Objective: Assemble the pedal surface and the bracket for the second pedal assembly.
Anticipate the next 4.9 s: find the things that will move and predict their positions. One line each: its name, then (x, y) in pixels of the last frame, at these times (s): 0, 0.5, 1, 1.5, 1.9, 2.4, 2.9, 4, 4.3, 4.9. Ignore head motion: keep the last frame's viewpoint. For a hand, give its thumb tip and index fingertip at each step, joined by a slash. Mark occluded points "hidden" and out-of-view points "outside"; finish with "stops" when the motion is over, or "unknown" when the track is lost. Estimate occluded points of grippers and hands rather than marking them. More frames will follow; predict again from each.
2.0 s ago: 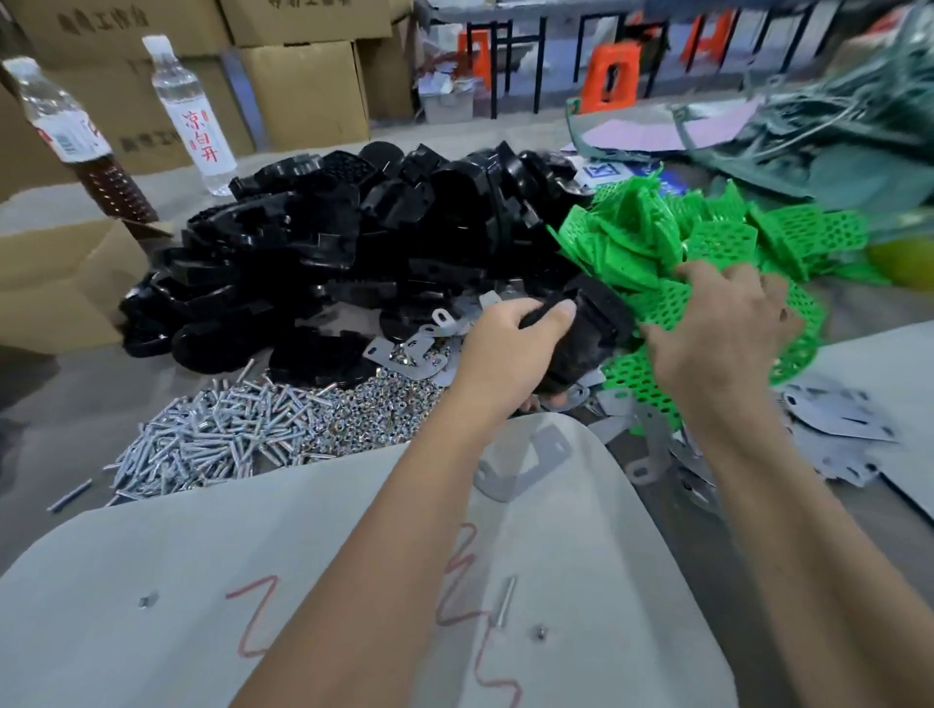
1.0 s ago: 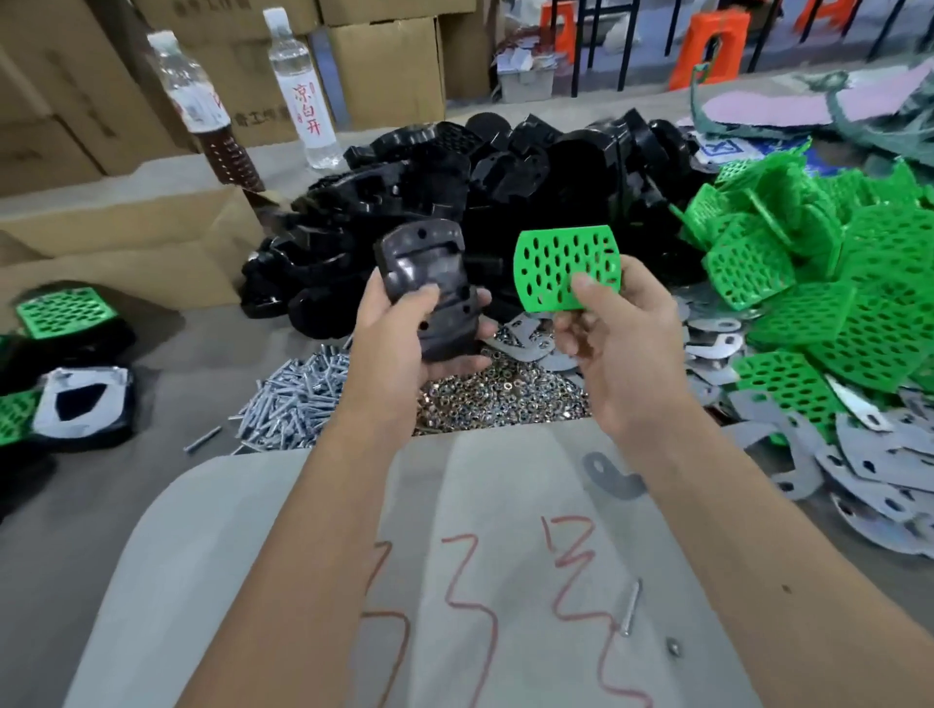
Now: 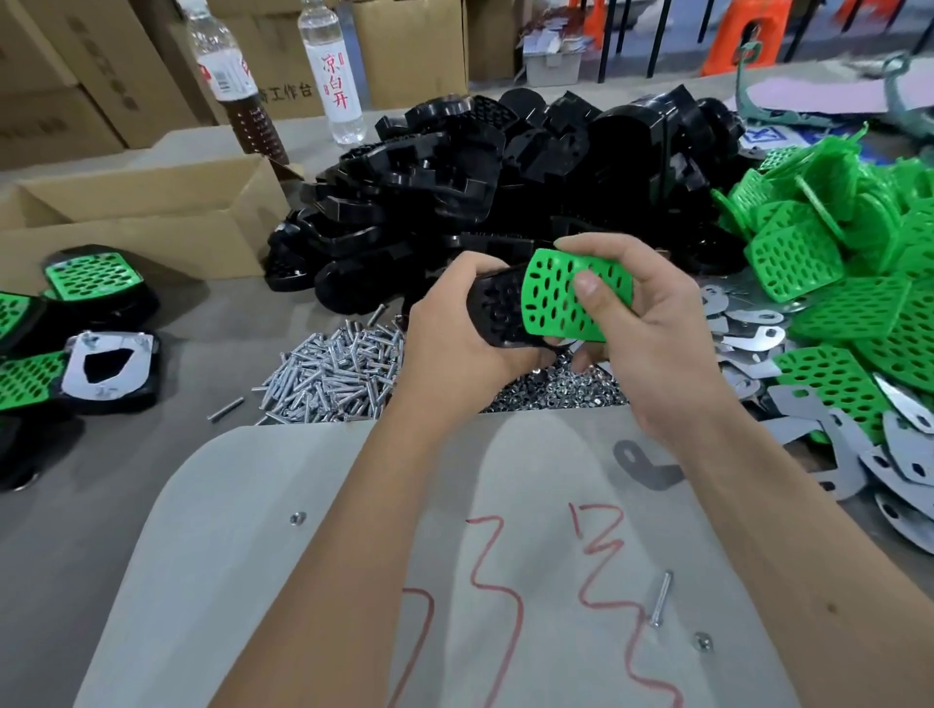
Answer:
black plastic pedal base: (504, 308) (515, 323) (527, 330) (522, 326) (528, 326) (515, 331) (508, 335) (505, 316) (542, 317) (548, 322)
green perforated pedal plate: (575, 296) (560, 319) (556, 322) (561, 324) (561, 321) (561, 308) (557, 308) (534, 315) (571, 311) (573, 316)
left hand: (555, 358)/(512, 284) (499, 271)/(538, 290) (511, 293)/(540, 309) (536, 333)/(536, 301) (538, 327)/(538, 297) (510, 252)/(526, 292) (461, 245)/(525, 303) (508, 305)/(507, 285) (542, 316)/(528, 283) (540, 330)/(532, 320)
right hand: (578, 273)/(560, 244) (556, 286)/(540, 282) (538, 292)/(568, 276) (537, 297)/(586, 271) (540, 297)/(580, 283) (584, 264)/(581, 283) (551, 307)/(568, 270) (538, 318)/(584, 236) (558, 279)/(567, 279) (555, 288)/(571, 293)

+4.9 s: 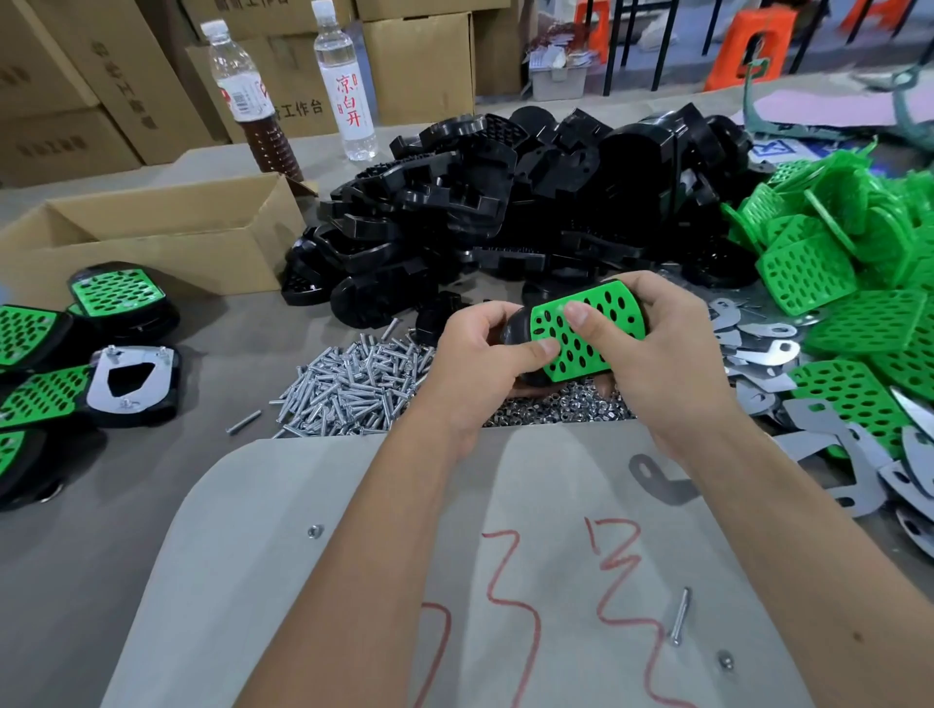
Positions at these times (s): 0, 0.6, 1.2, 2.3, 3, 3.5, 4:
black plastic pedal base: (562, 336) (569, 352) (577, 345) (551, 351) (547, 337) (549, 338) (552, 309)
green perforated pedal plate: (587, 330) (593, 353) (593, 341) (566, 348) (556, 333) (560, 332) (570, 305)
left hand: (554, 344)/(545, 333) (589, 348)/(575, 344) (584, 332)/(578, 329) (553, 322)/(553, 313) (549, 316)/(538, 302) (547, 316)/(541, 300) (542, 304)/(546, 307)
right hand: (569, 302)/(585, 307) (648, 253)/(659, 342) (652, 241)/(638, 345) (586, 265)/(585, 346) (590, 276)/(558, 325) (593, 284)/(569, 321) (602, 289)/(574, 302)

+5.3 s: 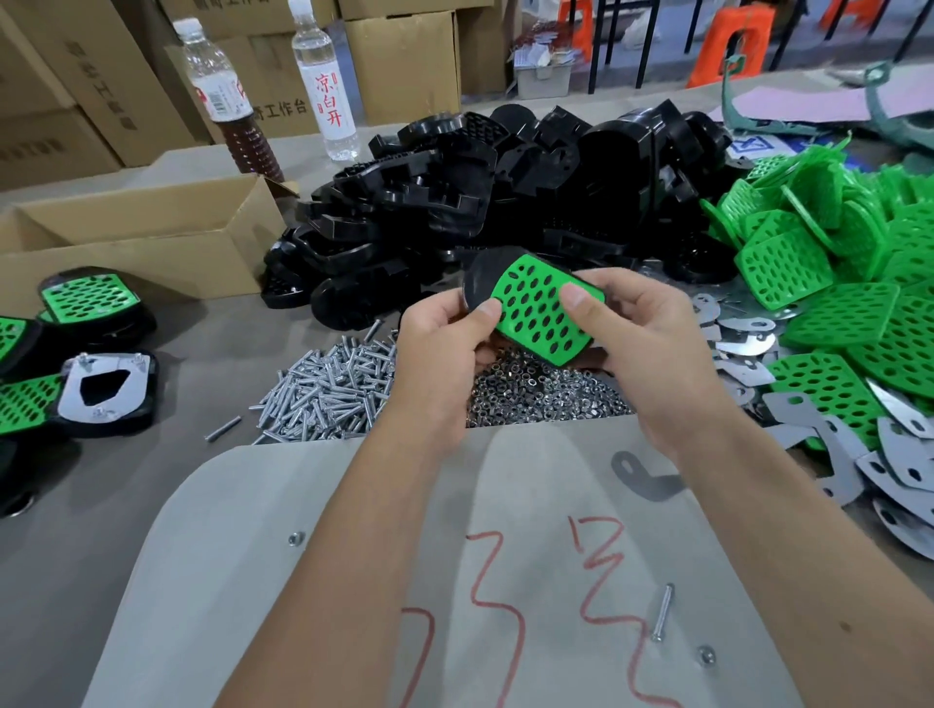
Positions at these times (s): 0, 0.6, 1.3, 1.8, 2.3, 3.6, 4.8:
black plastic pedal base: (528, 302) (560, 334) (370, 284) (345, 289) (485, 340) (504, 328) (527, 310)
green perforated pedal plate: (546, 308) (574, 347) (378, 295) (353, 300) (485, 356) (512, 346) (540, 319)
silver screw: hidden hidden hidden (416, 368) (533, 308) (531, 307) hidden
left hand: (494, 311)/(511, 305) (518, 325)/(536, 314) (357, 260)/(363, 264) (328, 264)/(337, 270) (491, 314)/(497, 309) (502, 303)/(496, 314) (539, 308)/(517, 316)
right hand: (565, 290)/(555, 294) (576, 307)/(545, 315) (435, 356)/(436, 351) (418, 365)/(429, 368) (545, 287)/(549, 281) (545, 294)/(548, 309) (571, 273)/(584, 332)

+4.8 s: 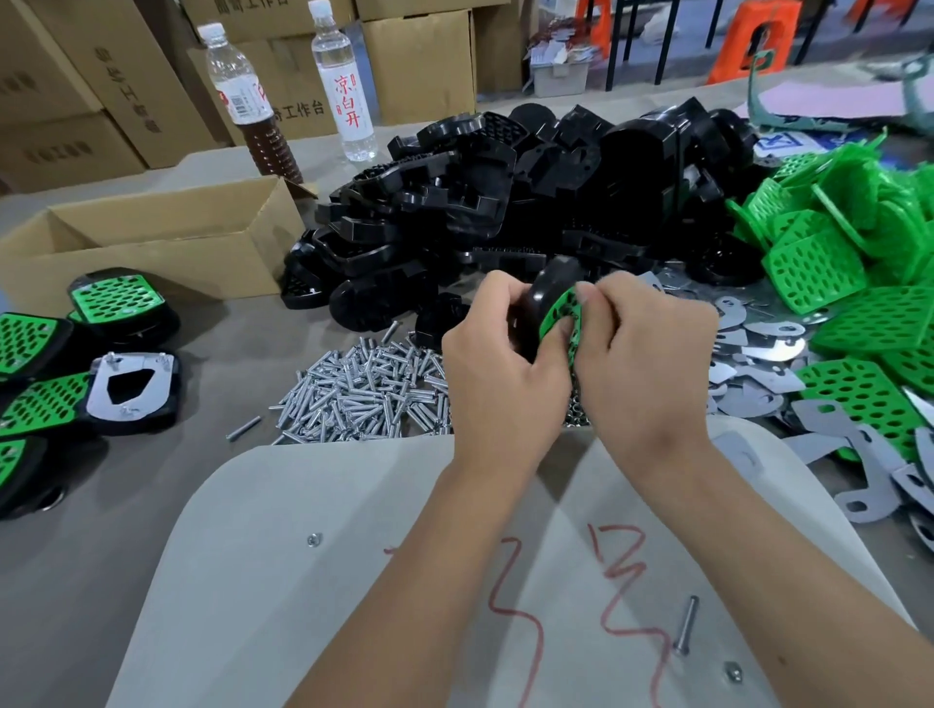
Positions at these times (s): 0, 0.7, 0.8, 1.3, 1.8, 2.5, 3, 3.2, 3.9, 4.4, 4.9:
black plastic pedal base: (549, 314) (497, 330) (507, 331) (511, 332) (520, 340) (410, 307) (368, 304) (392, 290) (540, 302) (543, 304) (556, 315)
green perforated pedal plate: (562, 323) (498, 343) (509, 348) (513, 347) (519, 356) (414, 321) (375, 315) (398, 302) (544, 318) (549, 321) (560, 330)
silver screw: hidden (516, 296) (533, 303) (544, 307) hidden hidden hidden (400, 257) hidden hidden (576, 286)
left hand: (560, 311)/(538, 320) (490, 309)/(500, 305) (501, 308)/(509, 302) (515, 306)/(520, 300) (516, 311)/(521, 306) (443, 269)/(427, 280) (371, 273)/(368, 280) (383, 292)/(384, 277) (542, 315)/(521, 288) (548, 329)/(537, 296) (548, 326)/(532, 294)
right hand: (594, 276)/(608, 336) (617, 257)/(563, 305) (589, 263)/(549, 308) (562, 277)/(547, 308) (540, 308)/(535, 325) (486, 348)/(485, 360) (424, 402)/(439, 402) (463, 332)/(468, 348) (570, 292)/(553, 288) (570, 295)/(561, 309) (604, 255)/(600, 278)

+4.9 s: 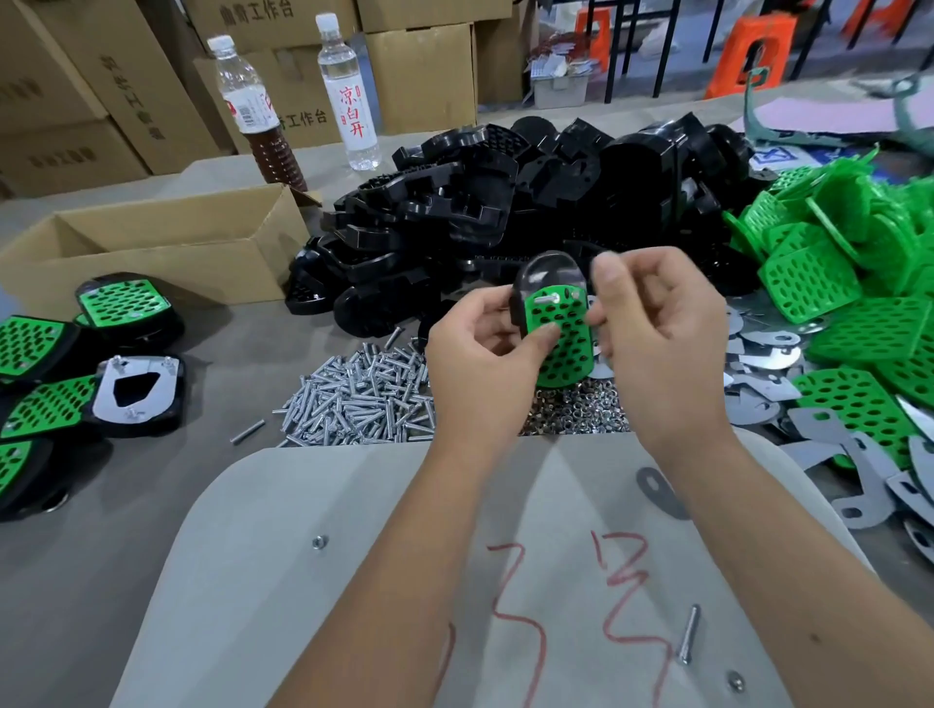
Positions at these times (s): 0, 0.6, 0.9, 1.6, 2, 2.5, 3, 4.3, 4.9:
black plastic pedal base: (555, 321) (532, 326) (519, 322) (362, 266) (455, 278) (494, 297) (492, 307) (508, 284) (507, 292)
green perforated pedal plate: (559, 336) (532, 338) (521, 336) (368, 271) (460, 284) (501, 305) (498, 314) (514, 293) (513, 304)
silver screw: (575, 293) (554, 295) (540, 293) (359, 228) (457, 247) (509, 270) (504, 278) (518, 247) (518, 260)
silver screw: (546, 299) hidden hidden (334, 258) (420, 267) (474, 278) (468, 288) (473, 273) (476, 278)
silver screw: hidden hidden hidden hidden (516, 310) (527, 325) (518, 329) hidden (532, 340)
left hand: (547, 332)/(531, 301) (507, 298)/(504, 303) (494, 299)/(480, 298) (377, 288)/(355, 265) (458, 282)/(425, 276) (510, 306)/(472, 287) (509, 312)/(471, 297) (510, 296)/(478, 289) (512, 305)/(478, 290)
right hand: (602, 263)/(598, 285) (551, 303)/(557, 309) (545, 306)/(552, 296) (423, 409)/(425, 400) (515, 309)/(521, 298) (533, 325)/(532, 327) (531, 334)/(531, 338) (538, 316)/(525, 305) (608, 324)/(601, 293)

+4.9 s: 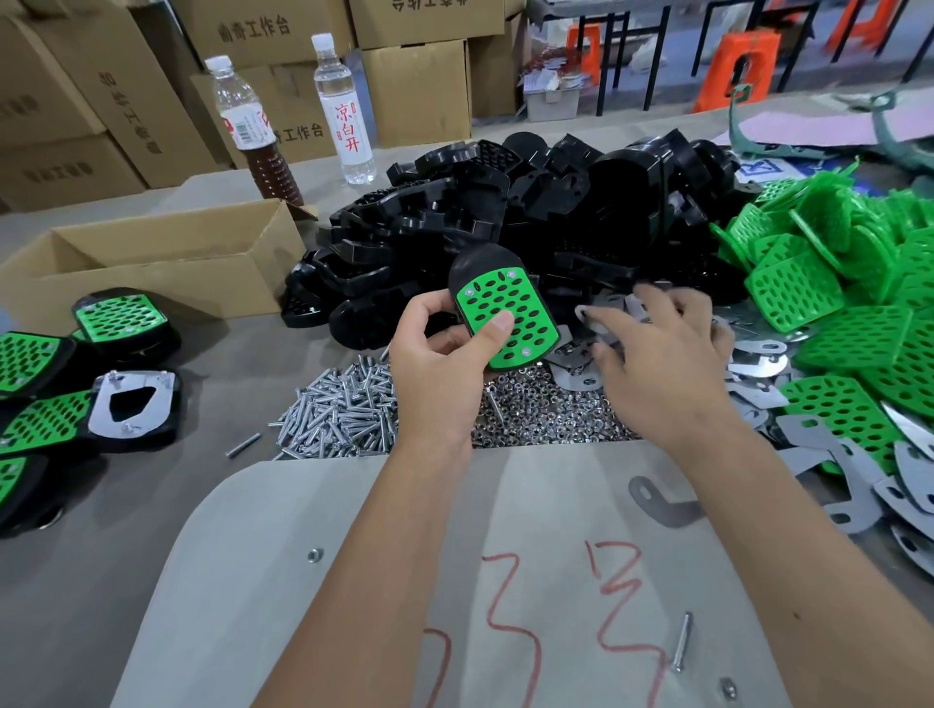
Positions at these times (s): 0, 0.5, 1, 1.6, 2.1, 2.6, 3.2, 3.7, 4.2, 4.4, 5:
black plastic pedal base: (501, 305) (510, 312) (532, 301) (619, 306) (717, 340) (734, 330) (805, 346) (733, 325) (535, 333) (519, 333) (542, 345)
green perforated pedal plate: (506, 317) (516, 323) (530, 312) hidden hidden hidden hidden hidden hidden hidden hidden
silver screw: (511, 274) (525, 283) (556, 283) (592, 283) (683, 313) (689, 309) (756, 320) (687, 299) (506, 305) (492, 308) (521, 321)
silver screw: (470, 292) (484, 296) (552, 285) (635, 271) (729, 302) (744, 287) (821, 299) (745, 278) (551, 298) (534, 297) (561, 308)
silver screw: (525, 352) (533, 357) (587, 348) (653, 338) (748, 372) (753, 371) (822, 387) (746, 362) (555, 370) (540, 366) (554, 397)
curved flat metal bracket: hidden hidden hidden hidden hidden hidden outside outside (611, 347) (602, 363) (590, 360)
left hand: (505, 318)/(472, 303) (511, 321)/(482, 302) (527, 300)/(529, 309) (641, 346)/(648, 324) (740, 378)/(743, 341) (762, 368)/(742, 331) (840, 382)/(805, 342) (755, 347)/(738, 319) (530, 334)/(542, 309) (509, 340)/(526, 316) (530, 353)/(547, 333)
right hand: (600, 335)/(593, 305) (548, 319)/(539, 316) (546, 347)/(562, 297) (700, 331)/(701, 334) (808, 450)/(820, 438) (828, 432)/(869, 421) (879, 465)/outside outside (605, 289)/(619, 286) (593, 298)/(594, 305) (587, 312)/(583, 296)

